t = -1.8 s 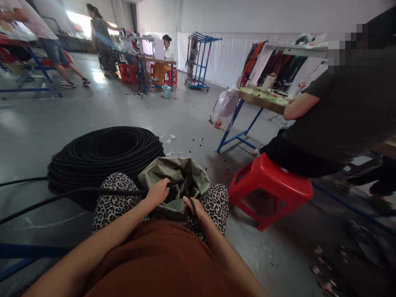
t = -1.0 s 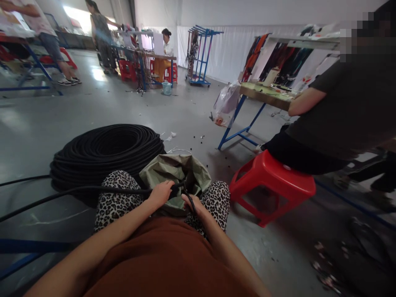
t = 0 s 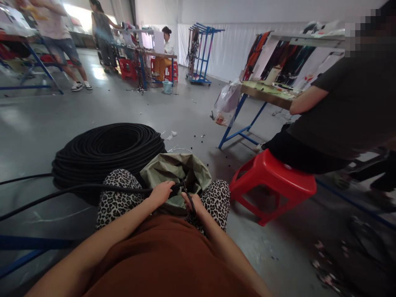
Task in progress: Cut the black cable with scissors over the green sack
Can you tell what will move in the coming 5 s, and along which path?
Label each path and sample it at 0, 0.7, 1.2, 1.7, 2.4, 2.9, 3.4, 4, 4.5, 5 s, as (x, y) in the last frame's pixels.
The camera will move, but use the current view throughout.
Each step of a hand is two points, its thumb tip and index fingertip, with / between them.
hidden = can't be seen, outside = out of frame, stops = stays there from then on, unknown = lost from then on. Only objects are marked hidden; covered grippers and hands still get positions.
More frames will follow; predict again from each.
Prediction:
left hand: (170, 191)/(175, 186) (169, 190)/(175, 185) (169, 188)/(173, 182) (167, 182)/(171, 177) (170, 187)/(175, 183) stops

